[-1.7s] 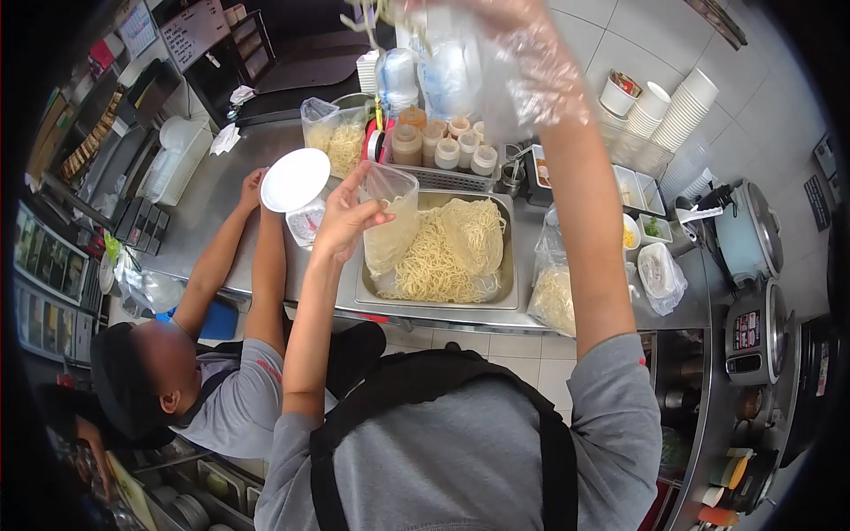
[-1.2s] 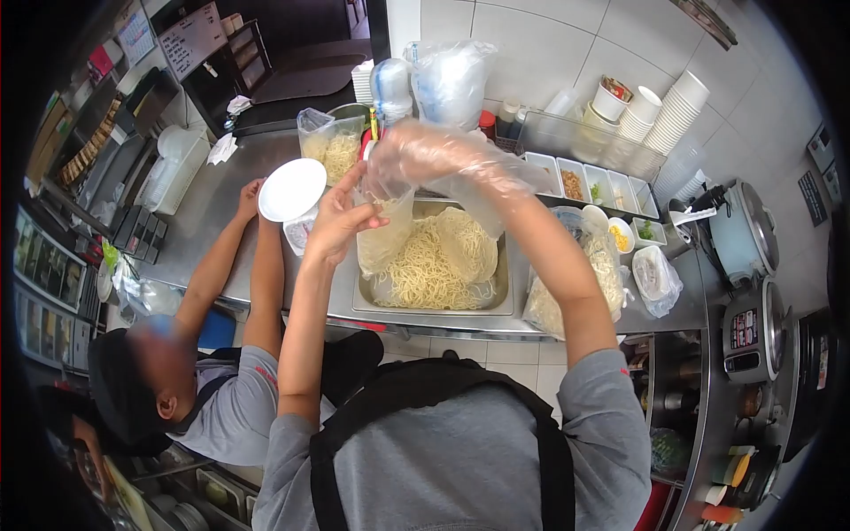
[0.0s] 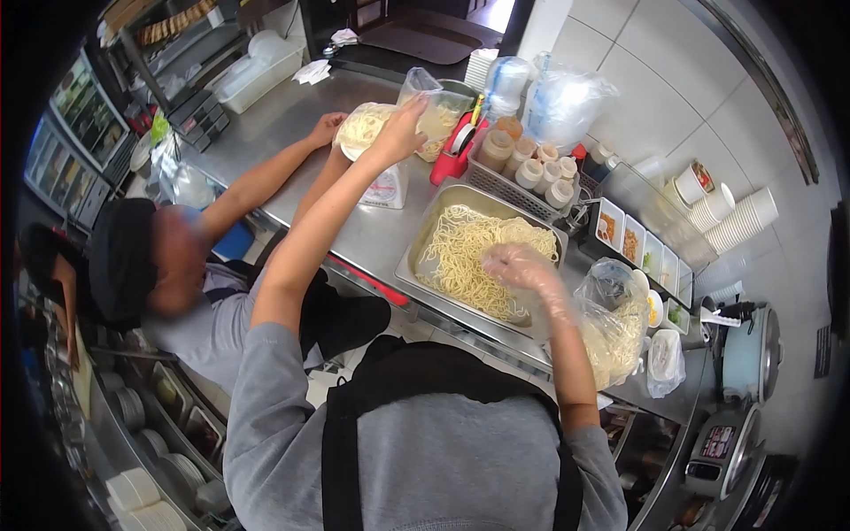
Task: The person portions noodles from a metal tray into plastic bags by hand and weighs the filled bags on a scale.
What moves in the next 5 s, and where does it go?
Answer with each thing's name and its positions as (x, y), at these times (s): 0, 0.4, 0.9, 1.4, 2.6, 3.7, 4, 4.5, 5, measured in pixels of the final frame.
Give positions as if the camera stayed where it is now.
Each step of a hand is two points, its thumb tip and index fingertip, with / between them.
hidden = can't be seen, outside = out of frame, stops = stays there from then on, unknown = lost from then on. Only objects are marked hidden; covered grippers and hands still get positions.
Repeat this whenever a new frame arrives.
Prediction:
clear plastic portion bag: (368, 127) (370, 130) (411, 112) (452, 190) (444, 200) (471, 197) (459, 170) (386, 114) (358, 136)
left hand: (421, 132)/(429, 98) (428, 136)/(437, 113) (398, 78)/(392, 52) (440, 173)/(447, 131) (434, 186)/(437, 145) (463, 186)/(464, 141) (426, 138)/(438, 100) (396, 104)/(392, 67) (415, 127)/(417, 96)
right hand: (484, 267)/(491, 258) (453, 279)/(467, 264) (511, 218)/(511, 214) (567, 128)/(568, 118) (513, 212)/(511, 196) (496, 120)/(494, 109) (541, 111)/(535, 108) (572, 156)/(563, 152) (550, 178)/(543, 173)

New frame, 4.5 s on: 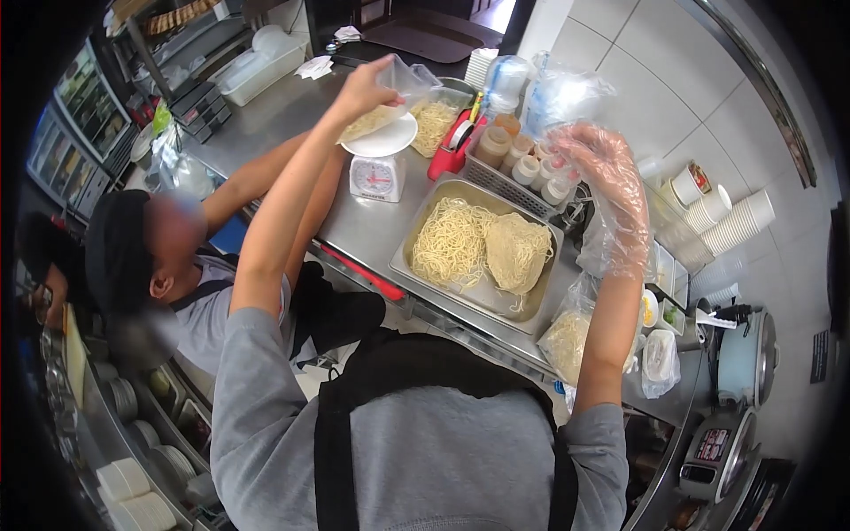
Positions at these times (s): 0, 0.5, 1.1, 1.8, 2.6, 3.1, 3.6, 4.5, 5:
clear plastic portion bag: (385, 106) (356, 128) (362, 129) (411, 159) (408, 175) (400, 172) (417, 182) (466, 186) (437, 124)
bunch of loose noodles: (450, 242) (450, 242) (450, 242) (461, 241) (464, 267) (451, 262) (468, 262) stops
left hand: (395, 97)/(393, 61) (414, 120)/(416, 90) (419, 122)/(425, 99) (408, 121)/(407, 89) (407, 158)/(396, 120) (400, 153)/(389, 116) (414, 170)/(409, 127) (462, 173)/(461, 127) (408, 93)/(421, 53)
right hand: (565, 145)/(557, 143) (543, 165)/(536, 162) (469, 221)/(467, 205) (490, 234)/(485, 206) (449, 216)/(449, 210) (434, 272)/(425, 257) (493, 192)/(493, 191) (496, 127)/(484, 104) (568, 96)/(561, 94)

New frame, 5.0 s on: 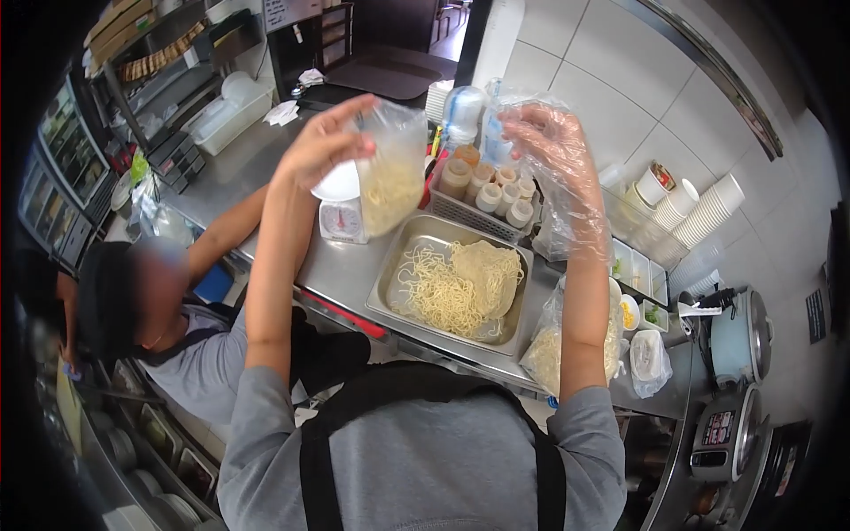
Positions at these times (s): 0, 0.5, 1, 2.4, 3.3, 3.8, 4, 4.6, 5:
clear plastic portion bag: (392, 169) (329, 165) (293, 198) (364, 120) (357, 127) (374, 113) stops
clear plastic portion bag: hidden hidden hidden hidden hidden hidden hidden (478, 76) (457, 74)
bunch of loose noodles: (441, 289) (441, 289) (441, 289) (441, 289) (431, 256) (421, 267) (418, 273) (426, 267) (427, 279)
left hand: (363, 141)/(373, 100) (351, 142)/(354, 110) (378, 176)/(387, 149) (355, 119)/(349, 108) (349, 134)/(354, 118) (419, 89)/(423, 79) (464, 84)/(468, 79) (487, 35)/(489, 36) (462, 14)/(470, 25)
right hand: (509, 126)/(504, 123) (507, 151)/(502, 148) (476, 186)/(474, 178) (461, 303)/(456, 280) (441, 248)/(439, 230) (439, 267)/(433, 250) (438, 266)/(437, 249) (436, 272)/(439, 246) (458, 238)/(482, 201)

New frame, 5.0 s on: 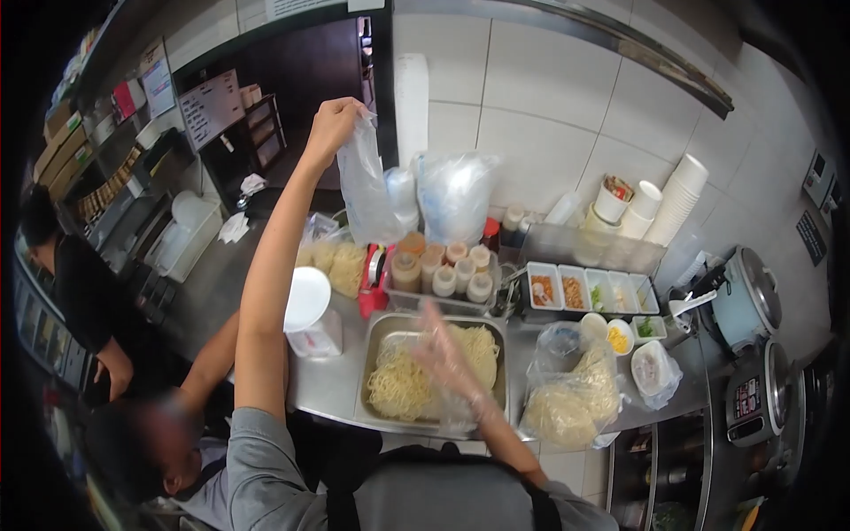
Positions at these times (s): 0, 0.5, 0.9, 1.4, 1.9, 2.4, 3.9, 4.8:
clear plastic portion bag: (367, 179) (371, 308) (353, 360) (290, 376) (382, 312) (398, 332) (402, 349) (352, 410)
bunch of loose noodles: (400, 385) (400, 385) (400, 385) (395, 388) (426, 379) (415, 367) hidden hidden
left hand: (352, 108)/(364, 118) (397, 363)/(402, 341) (339, 391)/(326, 361) (301, 420)/(277, 388) (392, 376)/(412, 342) (409, 388)/(411, 342) (394, 344)/(395, 305) (331, 423)/(325, 378)
right hand: (413, 353)/(429, 306) (395, 324)/(400, 294) (392, 393)/(385, 344) (398, 401)/(394, 373) (426, 377)/(415, 356) (420, 370)/(414, 353) (400, 327)/(395, 303) (382, 358)/(381, 357)

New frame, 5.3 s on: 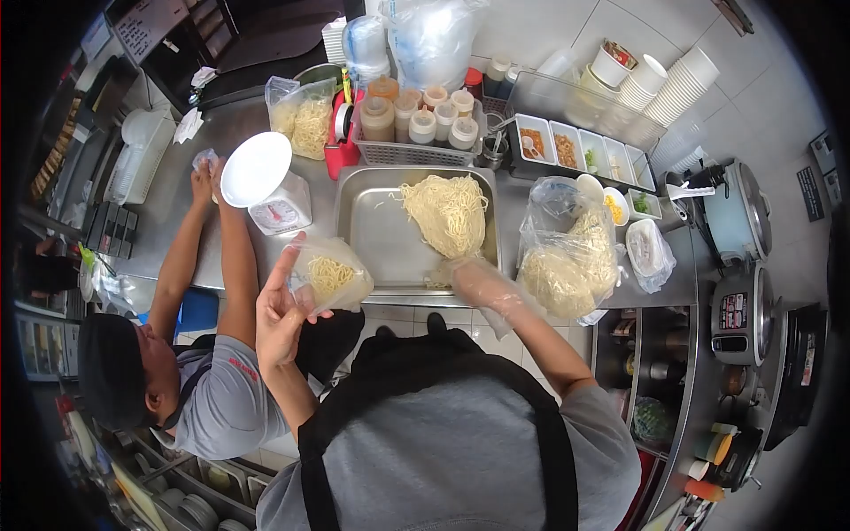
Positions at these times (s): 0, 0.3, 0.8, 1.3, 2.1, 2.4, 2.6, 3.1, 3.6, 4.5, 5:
clear plastic portion bag: (329, 275) (332, 275) (336, 277) (346, 259) (394, 228) (379, 217) (361, 204) (368, 219) (224, 143) (258, 162) (258, 162)
left hand: (310, 302)/(296, 246) (313, 300)/(299, 248) (315, 306)/(307, 255) (342, 281)/(318, 222) (382, 229)/(380, 185) (356, 227)/(356, 168) (332, 207)/(337, 145) (342, 218)/(346, 167) (189, 114)/(210, 91) (429, 286)/(414, 267) (442, 280)/(442, 255)
right hand: (457, 279)/(457, 278) (451, 275)/(455, 276) (392, 287)/(397, 273) (400, 282)/(406, 276) (384, 196)/(384, 183) (410, 142)/(398, 130) (418, 175)/(414, 147) (381, 183)/(381, 107) (470, 181)/(464, 161) (488, 177)/(457, 140) (568, 184)/(522, 137)

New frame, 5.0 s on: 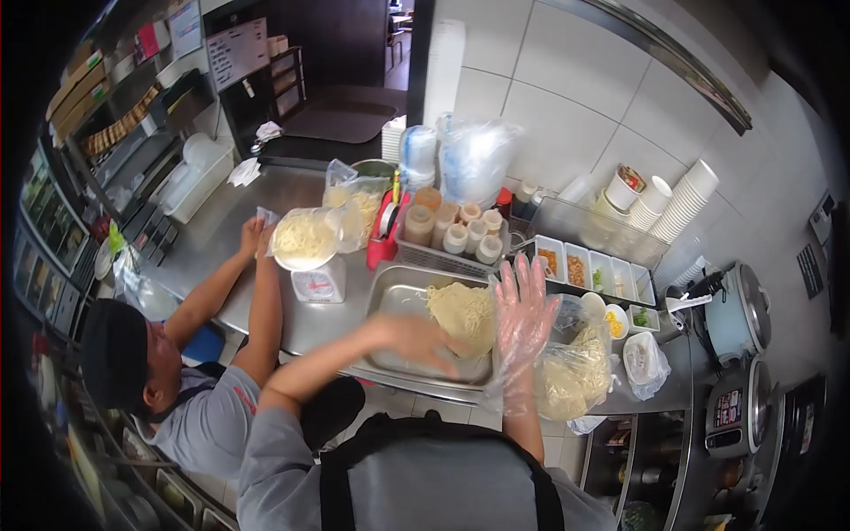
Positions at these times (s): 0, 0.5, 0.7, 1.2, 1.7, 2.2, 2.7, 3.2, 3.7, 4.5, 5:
clear plastic bag: hidden hidden hidden (426, 75) (465, 200) (375, 268) (410, 299) (421, 312) (394, 336) (395, 316) (420, 323)
compact block of noodles: (462, 316) (462, 316) (462, 316) (462, 316) (462, 316) (462, 316) (459, 306) (437, 317) (416, 331) (424, 326) (435, 333)
left hand: (456, 369)/(458, 350) (425, 130)/(424, 130) (426, 125)/(422, 126) (402, 31)/(410, 36) (410, 96)/(425, 99) (375, 297)/(376, 270) (419, 282)/(431, 272) (435, 284)/(447, 290) (405, 304)/(420, 307) (406, 301)/(409, 300) (453, 312)/(448, 304)
right hand: (566, 301)/(536, 260) (608, 361)/(593, 333) (608, 362)/(592, 334) (585, 335)/(569, 307) (493, 230)/(511, 202) (376, 314)/(369, 296) (469, 323)/(501, 300) (449, 352)/(483, 316) (439, 369)/(468, 320) (446, 334)/(480, 316) (446, 335)/(470, 298)

